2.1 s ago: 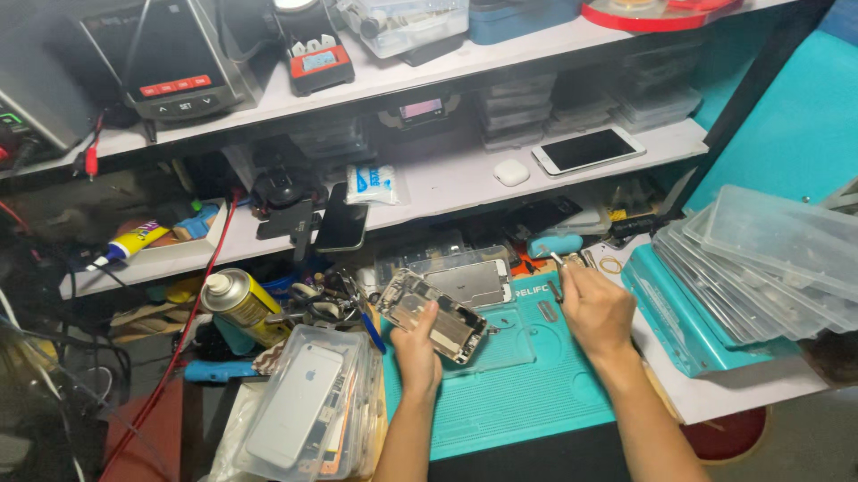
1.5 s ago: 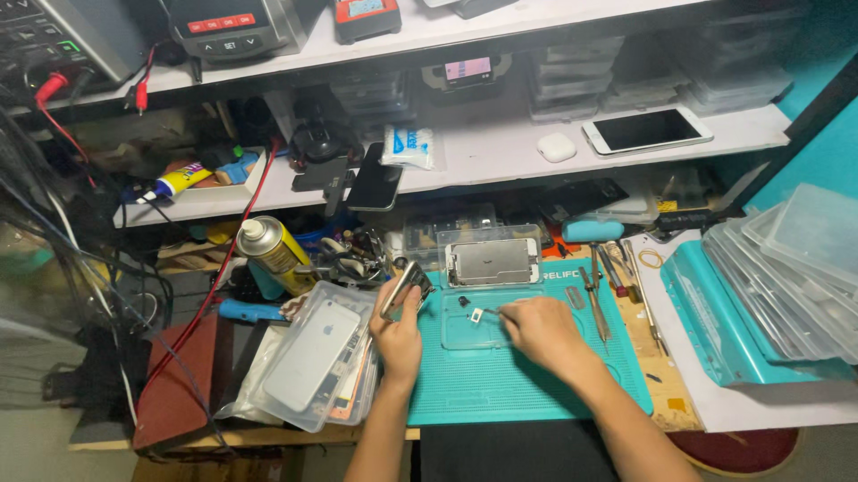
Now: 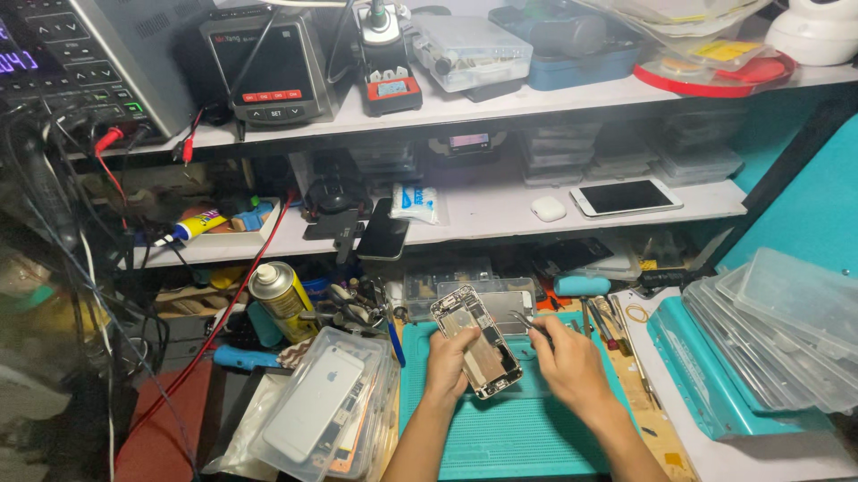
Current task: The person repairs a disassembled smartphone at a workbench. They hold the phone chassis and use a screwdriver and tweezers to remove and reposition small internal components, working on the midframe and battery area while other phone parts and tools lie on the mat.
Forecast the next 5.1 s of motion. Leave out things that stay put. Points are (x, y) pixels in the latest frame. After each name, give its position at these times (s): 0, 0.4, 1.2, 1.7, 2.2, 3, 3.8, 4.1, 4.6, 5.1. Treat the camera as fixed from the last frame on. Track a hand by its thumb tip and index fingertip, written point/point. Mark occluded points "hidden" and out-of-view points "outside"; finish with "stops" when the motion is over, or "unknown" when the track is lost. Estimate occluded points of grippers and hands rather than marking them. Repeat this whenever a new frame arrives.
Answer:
open smartphone chassis: (476, 341) (478, 338) (484, 335) (490, 336) (502, 341) (508, 339) (510, 350) (481, 337) (472, 342) (487, 358)
metal tweezers: (528, 321) (523, 318) (537, 323) (541, 323) (547, 322) (555, 318) (534, 313) (578, 317) (572, 389) (572, 389)
narrow phone logic board: (488, 331) (490, 327) (497, 324) (503, 326) (517, 334) (524, 332) (504, 329) (496, 328) (485, 333) (500, 348)
left hand: (477, 329)/(482, 314) (479, 324)/(479, 313) (485, 322)/(487, 315) (495, 324)/(496, 321) (506, 327)/(501, 313) (509, 340)/(510, 323) (509, 351)/(509, 336) (480, 335)/(481, 321) (465, 333)/(472, 314) (445, 311)/(493, 308)
right hand: (532, 333)/(536, 324) (528, 329)/(532, 320) (520, 334)/(533, 317) (522, 328)/(527, 316) (527, 329)/(527, 320) (533, 322)/(532, 319) (522, 319)/(524, 297) (569, 320)/(573, 306) (573, 361)/(578, 358) (578, 363)/(591, 365)

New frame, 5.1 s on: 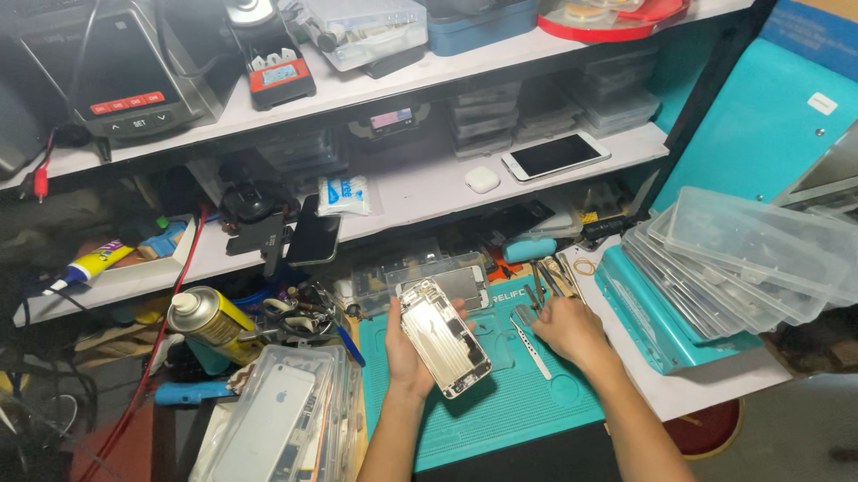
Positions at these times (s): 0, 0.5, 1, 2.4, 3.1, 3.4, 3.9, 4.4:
open smartphone chassis: (444, 337) (451, 347) (459, 351) (438, 347) (438, 346) (435, 347) (423, 301) (430, 297)
slim precision screwdriver: (539, 285) (539, 285) (547, 285) (463, 331) (464, 330) (462, 328) (453, 300) (459, 297)
narrow phone logic board: (456, 325) (464, 336) (472, 341) (444, 329) (445, 330) (443, 330) hidden hidden
left hand: (394, 299)/(443, 287) (420, 304)/(463, 301) (434, 312)/(474, 304) (425, 317)/(444, 318) (426, 314)/(438, 337) (423, 313)/(436, 335) (425, 300)/(429, 292) (432, 296)/(438, 301)
right hand: (534, 323)/(548, 322) (548, 319)/(564, 317) (557, 309)/(562, 306) (455, 332)/(448, 315) (454, 330)/(447, 314) (455, 328)/(446, 312) (458, 302)/(452, 300) (463, 292)/(463, 304)

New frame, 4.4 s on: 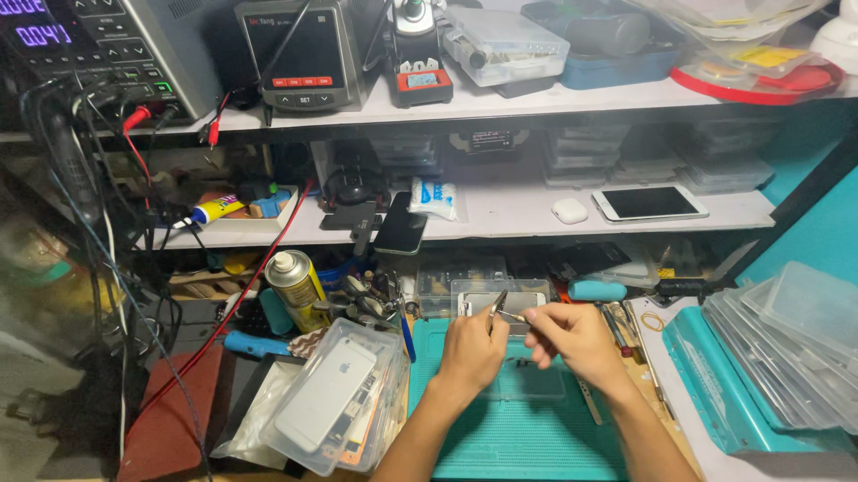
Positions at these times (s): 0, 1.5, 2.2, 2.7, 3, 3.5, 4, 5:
open smartphone chassis: (496, 315) (483, 365) (478, 345) (464, 329) (459, 335) (457, 342) (449, 344) (462, 345)
metal tweezers: (590, 400) (590, 400) (590, 400) hidden hidden hidden hidden (591, 342)
slim precision screwdriver: (528, 321) (541, 335) (584, 330) (559, 334) (554, 329) (555, 330) (529, 332) (603, 321)
narrow phone logic board: hidden (498, 353) (488, 328) (471, 311) (466, 318) (464, 324) (459, 327) (473, 332)
left hand: (500, 314)/(502, 321) (468, 319)/(502, 324) (462, 311)/(481, 308) (431, 314)/(454, 307) (420, 318)/(444, 310) (443, 332)/(446, 319) (438, 336)/(441, 323) (455, 332)/(455, 318)
right hand: (530, 318)/(525, 330) (528, 334)/(531, 330) (576, 335)/(579, 322) (551, 333)/(545, 336) (548, 326)/(544, 332) (547, 327)/(542, 334) (524, 331)/(524, 337) (582, 349)/(582, 338)

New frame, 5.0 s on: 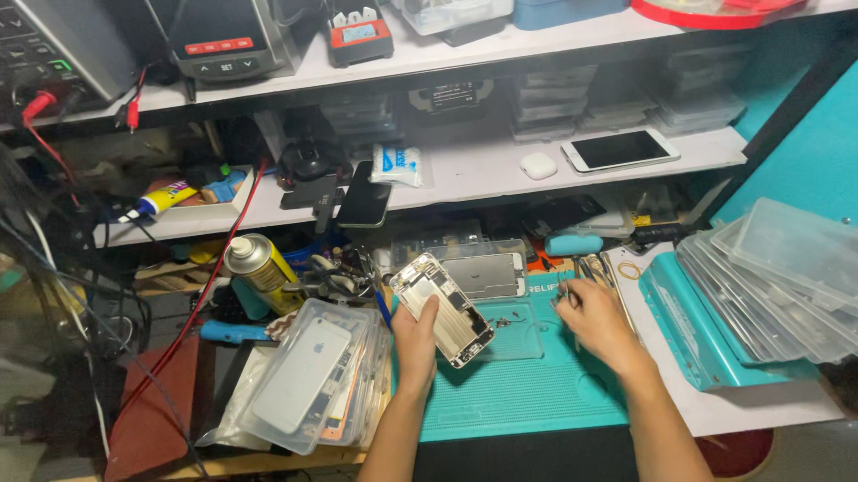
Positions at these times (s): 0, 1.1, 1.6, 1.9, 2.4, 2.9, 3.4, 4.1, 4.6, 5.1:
open smartphone chassis: (441, 309) (462, 315) (460, 317) (462, 320) (461, 317) (429, 310) (410, 306) (384, 296) (412, 290) (478, 308)
metal tweezers: (567, 295) (480, 303) (478, 306) (480, 307) (486, 301) (554, 298) (501, 308) (489, 314) (512, 288) (514, 277)
narrow phone logic board: (452, 296) (469, 307) (467, 310) (462, 311) (466, 301) (536, 296) (484, 315) (481, 331) (481, 331) hidden
left hand: (433, 297)/(433, 283) (462, 298)/(467, 287) (460, 301)/(468, 290) (464, 302)/(469, 291) (464, 300)/(468, 290) (408, 306)/(406, 285) (390, 313)/(385, 288) (372, 315)/(373, 312) (398, 302)/(399, 292) (458, 295)/(462, 278)
right hand: (559, 302)/(560, 291) (506, 310)/(501, 297) (505, 313)/(499, 299) (506, 312)/(501, 301) (514, 305)/(510, 292) (567, 304)/(565, 296) (511, 314)/(509, 308) (510, 319)/(497, 315) (523, 292)/(514, 278) (496, 279)/(493, 272)

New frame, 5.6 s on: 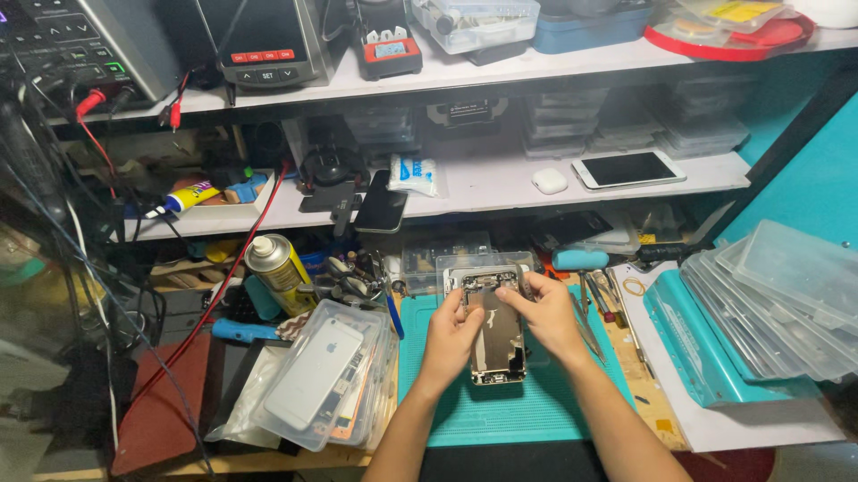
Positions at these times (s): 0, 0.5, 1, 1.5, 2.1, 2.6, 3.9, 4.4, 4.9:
open smartphone chassis: (493, 328) (491, 339) (484, 335) (481, 338) (471, 337) (462, 318) (480, 316) (464, 323) (460, 343)
metal tweezers: (524, 284) (490, 310) (514, 305) (527, 298) (522, 317) (538, 304) (575, 339) stops
slim precision screwdriver: (585, 297) (585, 297) (585, 297) (585, 297) (585, 297) (585, 297) (585, 297) (583, 297) (529, 298)
left hand: (480, 310)/(482, 296) (481, 310)/(481, 299) (470, 309)/(469, 293) (478, 306)/(475, 296) (465, 298)/(462, 289) (455, 304)/(460, 293) (466, 277)/(505, 284) (442, 275)/(487, 265) (439, 291)/(484, 279)
right hand: (499, 292)/(498, 289) (496, 311)/(489, 288) (503, 297)/(505, 284) (498, 304)/(498, 302) (494, 324)/(491, 325) (512, 307)/(506, 309) (565, 332)/(572, 320) (576, 331)/(591, 328) (523, 303)/(518, 292)

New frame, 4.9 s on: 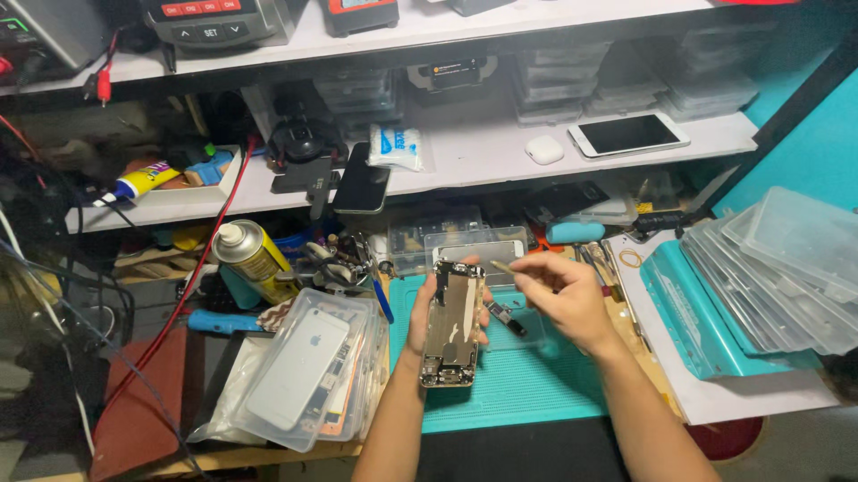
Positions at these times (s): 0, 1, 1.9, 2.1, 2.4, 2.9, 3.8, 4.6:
open smartphone chassis: (453, 324) (459, 330) (471, 331) (470, 330) (470, 327) (467, 327) (421, 303) (445, 321)
slim precision screwdriver: (526, 276) (516, 281) (511, 271) (510, 269) (506, 268) (512, 270) (497, 281) (505, 267)
left hand: (429, 271)/(476, 256) (438, 277)/(485, 264) (461, 289)/(478, 257) (463, 288)/(477, 255) (458, 285)/(473, 254) (454, 284)/(471, 255) (379, 264)/(420, 241) (416, 269)/(472, 256)
right hand: (519, 280)/(514, 269) (503, 282)/(500, 272) (505, 271)/(502, 277) (505, 267)/(503, 272) (500, 270)/(496, 267) (498, 272)/(498, 269) (494, 281)/(492, 285) (503, 270)/(514, 249)

